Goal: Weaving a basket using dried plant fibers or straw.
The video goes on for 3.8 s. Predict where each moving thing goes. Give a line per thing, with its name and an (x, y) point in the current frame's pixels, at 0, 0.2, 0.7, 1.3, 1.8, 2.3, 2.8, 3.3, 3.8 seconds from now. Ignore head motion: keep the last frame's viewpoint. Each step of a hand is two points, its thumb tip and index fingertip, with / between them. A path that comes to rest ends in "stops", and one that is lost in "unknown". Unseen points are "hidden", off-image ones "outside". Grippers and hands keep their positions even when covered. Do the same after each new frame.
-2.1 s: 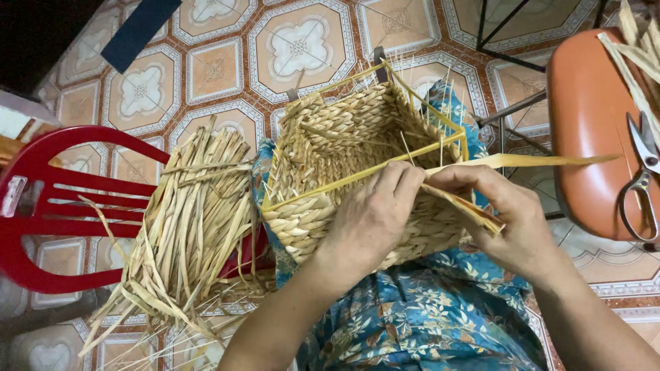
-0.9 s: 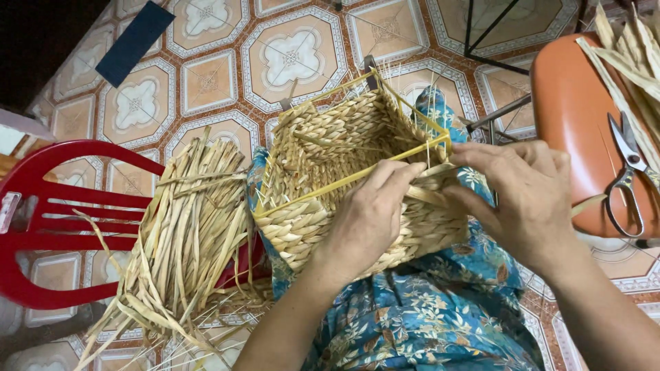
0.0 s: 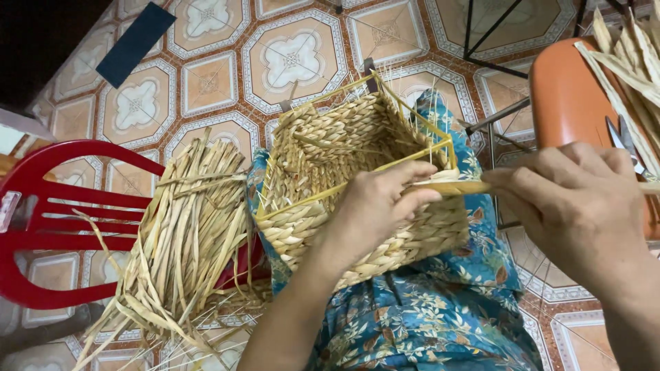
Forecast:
flat golden straw strand: (474, 187) (537, 122) (528, 115) (473, 167) (477, 179) (539, 188) (449, 185) (458, 181) (462, 179)
short pale straw strand: (443, 176) (445, 185) (434, 183) (456, 193) (456, 187) (432, 168) (443, 150) (452, 148) (459, 148)
left hand: (429, 188)/(431, 174) (429, 175)/(420, 173) (416, 170)/(412, 169) (425, 174)/(434, 168) (425, 194)/(416, 149) (426, 180)/(415, 173) (430, 163)/(429, 158) (396, 207)/(385, 179) (383, 204)/(383, 188)
right hand: (496, 193)/(499, 179) (469, 195)/(460, 184) (436, 209)/(431, 193) (480, 171)/(484, 163) (482, 197)/(489, 186) (440, 162)/(437, 151) (449, 148)/(453, 133) (463, 141)/(473, 133) (469, 141)/(478, 136)

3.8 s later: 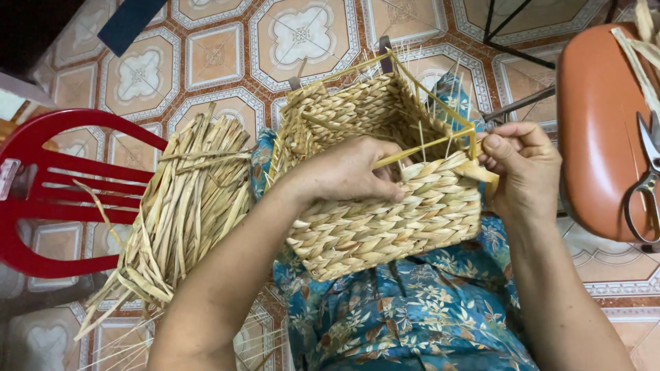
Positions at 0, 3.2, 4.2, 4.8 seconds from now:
woven rectangular basket: (376, 170) (394, 166) (392, 172) (395, 173)
flat golden straw strand: (481, 175) (520, 193) (512, 204) (501, 197)
short pale straw strand: (481, 142) (495, 145) hidden (493, 150)
long pale straw strand: hidden (654, 162) (658, 138) (637, 128)
left hand: (398, 196)/(398, 179) (474, 175)/(467, 149) (451, 166)/(441, 163) (474, 163)/(471, 180)
right hand: (492, 136)/(502, 131) outside (475, 158)/(461, 147) (502, 218)/(501, 199)

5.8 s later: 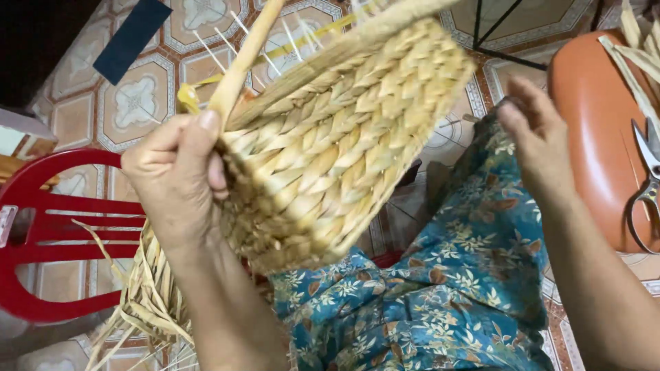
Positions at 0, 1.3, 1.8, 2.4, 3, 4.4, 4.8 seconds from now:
woven rectangular basket: (325, 139) (354, 152) (355, 151) (355, 151) (354, 150) (371, 149) (369, 149)
flat golden straw strand: (245, 57) (365, 165) (337, 76) (326, 166) (373, 142) (386, 138) (387, 142)
long pale straw strand: (345, 46) (335, 251) (325, 250) (330, 243) (381, 212) (393, 176) (397, 195)
left hand: (211, 115)/(224, 137) (264, 181)/(259, 173) (265, 171)/(270, 164) (269, 167)/(279, 161) (266, 162)/(270, 163) (289, 173)/(291, 164) (283, 169)/(286, 163)
right hand: (504, 109)/(513, 82) (362, 195)/(350, 181) (278, 185)/(275, 179) (344, 173)/(339, 163) (326, 182)/(316, 176) (299, 169)/(296, 160) (297, 163)/(297, 146)

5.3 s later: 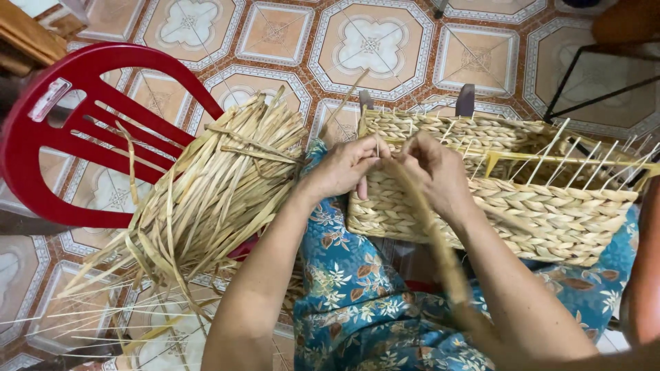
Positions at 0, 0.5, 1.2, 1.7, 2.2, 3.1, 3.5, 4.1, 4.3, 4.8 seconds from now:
flat golden straw strand: (495, 215) (422, 190) (436, 205) (516, 174) (483, 150) (435, 199) (466, 178) (518, 161) (463, 225) (471, 223)
long pale straw strand: (441, 247) (537, 176) (464, 185) (592, 248) (422, 178) (463, 181) (615, 193) (441, 172) (594, 205) (574, 236)
left hand: (382, 162)/(385, 158) (378, 170)/(387, 166) (377, 154)/(377, 144) (414, 180)/(413, 170) (411, 165)/(409, 165) (403, 168)/(401, 153) (433, 187)/(427, 173) (429, 160)/(429, 154) (431, 163)/(434, 161) (411, 155)/(404, 148)
right hand: (404, 156)/(406, 160) (435, 187)/(441, 145) (471, 208)/(471, 179) (463, 190)/(453, 161) (420, 190)/(415, 177) (455, 218)/(471, 196) (480, 187)/(483, 177) (450, 189)/(445, 166) (481, 187)/(487, 161) (471, 202)/(471, 180)

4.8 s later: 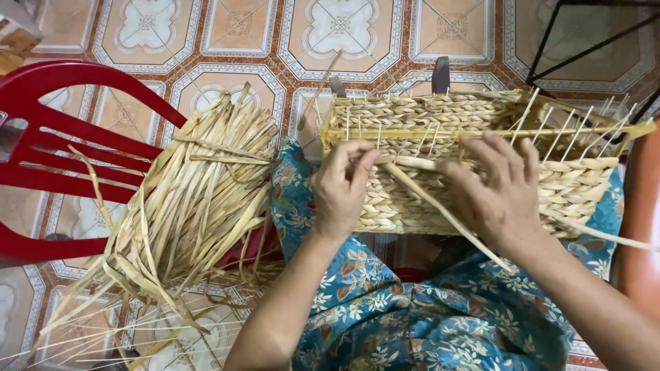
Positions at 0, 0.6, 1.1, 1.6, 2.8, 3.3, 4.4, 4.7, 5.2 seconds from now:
flat golden straw strand: (445, 213) (489, 132) (434, 178) (452, 184) (489, 84) (462, 204) (476, 147) (455, 132) (467, 183)
long pale straw strand: (552, 216) (591, 205) (591, 248) (615, 259) (439, 159) (490, 160) (605, 235) (604, 263) (625, 261)
left hand: (376, 148)/(369, 141) (412, 155)/(407, 148) (405, 150)/(412, 147) (414, 151)/(421, 148) (426, 148)/(425, 147) (437, 162)/(446, 153) (439, 155)/(436, 149) (436, 146)/(434, 142) (457, 167)/(463, 147)
right hand: (448, 187)/(444, 165) (449, 164)/(441, 148) (446, 163)/(449, 135) (470, 170)/(487, 163) (438, 174)/(438, 161) (500, 167)/(501, 146) (472, 168)/(470, 155) (451, 163)/(457, 152) (481, 159)/(490, 144)

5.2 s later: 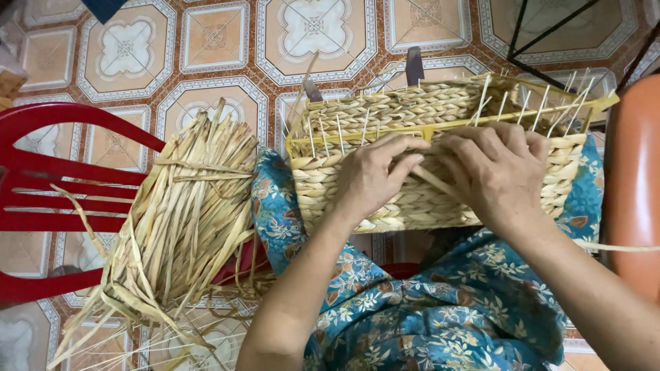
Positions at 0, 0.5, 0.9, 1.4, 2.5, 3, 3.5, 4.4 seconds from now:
flat golden straw strand: (435, 180) (442, 186) (439, 166) (427, 161) (454, 170) (444, 171) (448, 173) (454, 182)
long pale straw strand: (593, 245) (454, 158) (600, 163) (421, 73) (450, 132) (446, 149) (448, 160) (555, 157)
left hand: (423, 165)/(427, 145) (407, 163)/(395, 147) (411, 153)/(410, 146) (421, 183)/(410, 177) (411, 178)/(417, 152) (404, 178)/(408, 144) (405, 169)/(408, 151) (424, 175)/(443, 143)
right hand: (444, 156)/(448, 140) (457, 170)/(467, 158) (462, 172)/(465, 161) (428, 159)/(420, 145) (477, 118)/(470, 117) (458, 144)/(457, 141) (467, 154)/(464, 155) (488, 205)/(483, 186)

